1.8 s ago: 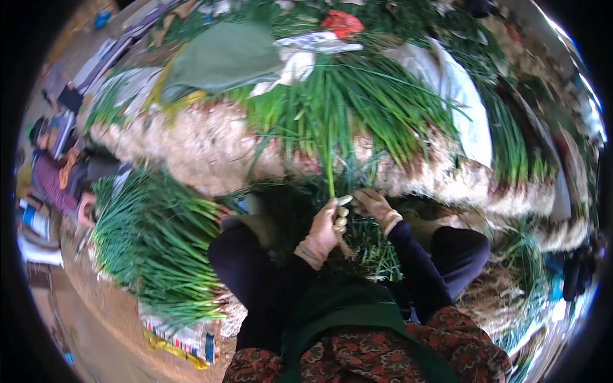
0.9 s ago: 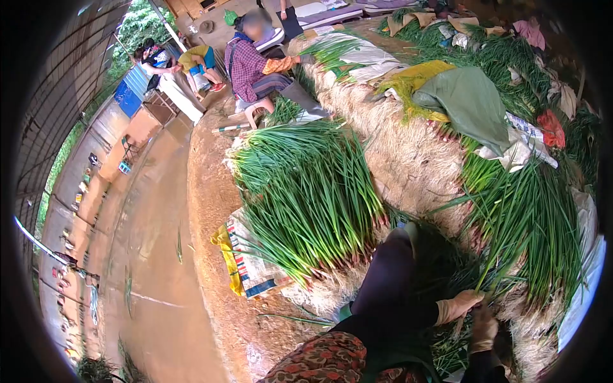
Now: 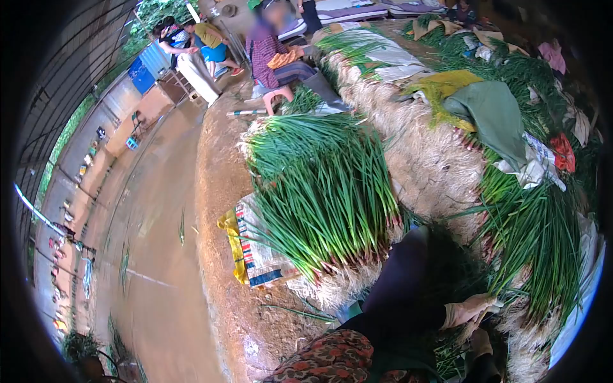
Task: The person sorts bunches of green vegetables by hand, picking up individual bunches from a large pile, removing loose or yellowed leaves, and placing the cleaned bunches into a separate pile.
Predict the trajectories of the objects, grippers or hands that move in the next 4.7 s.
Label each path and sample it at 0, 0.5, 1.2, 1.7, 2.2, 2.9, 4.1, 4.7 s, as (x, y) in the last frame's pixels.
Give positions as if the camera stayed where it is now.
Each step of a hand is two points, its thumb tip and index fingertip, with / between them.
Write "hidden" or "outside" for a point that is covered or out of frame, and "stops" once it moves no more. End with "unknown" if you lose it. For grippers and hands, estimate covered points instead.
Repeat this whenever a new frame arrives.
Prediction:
bunch of green onions: (506, 275) (509, 274) (510, 261) (514, 268) (511, 265) (505, 247) (491, 276) (492, 279)
left hand: (497, 297)/(498, 306) (494, 301)/(490, 310) (490, 273)/(497, 283) (494, 294)/(494, 299) (491, 293)/(492, 299) (484, 265)/(490, 267) (482, 301)/(486, 307) (487, 311)/(485, 315)
right hand: (483, 319)/(477, 318) (476, 314)/(474, 307) (482, 329)/(478, 323) (482, 314)/(477, 304) (480, 311)/(473, 303) (480, 327)/(476, 327) (460, 334)/(461, 328) (499, 301)/(493, 297)

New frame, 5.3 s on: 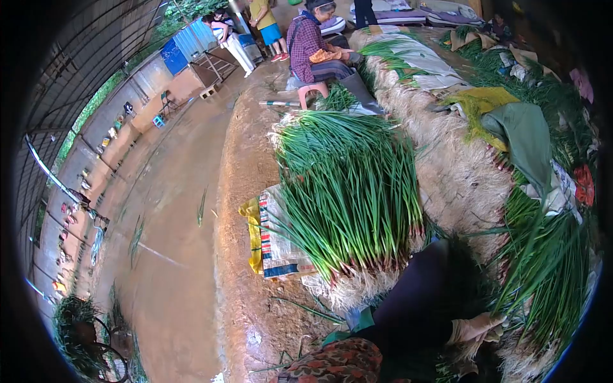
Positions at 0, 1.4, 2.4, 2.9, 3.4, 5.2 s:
bunch of green onions: (515, 287) (497, 282) (500, 297) (498, 301) (501, 303) (508, 302)
left hand: (505, 316)/(504, 325) (494, 319)/(492, 324) (494, 335)/(491, 339) (486, 336)/(482, 340) (489, 339)/(489, 340) (493, 330)/(494, 333)
right hand: (487, 337)/(484, 331) (518, 343)/(521, 338) (474, 347)/(479, 339) (492, 329)/(491, 331) (504, 335)/(495, 335) unknown

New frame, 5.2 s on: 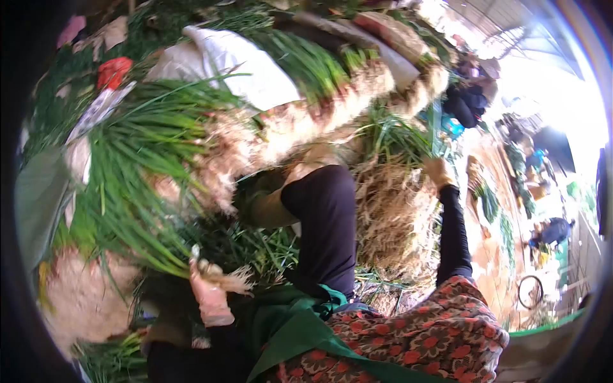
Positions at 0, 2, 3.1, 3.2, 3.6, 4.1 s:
bunch of green onions: (158, 251) (171, 258) (161, 254) (158, 258) (160, 258) (168, 256)
single green onion: hidden hidden (182, 154) (177, 168) (175, 219) hidden
left hand: (192, 258)/(196, 251) (210, 271)/(209, 265) (188, 264)/(197, 252) (187, 267)/(194, 255) (198, 260)/(205, 257) (215, 264)/(221, 262)
right hand: (425, 166)/(431, 163) (204, 241)/(195, 237) (210, 180)/(210, 170) (211, 196)/(207, 188) (206, 248)/(209, 243) (205, 251)/(209, 251)

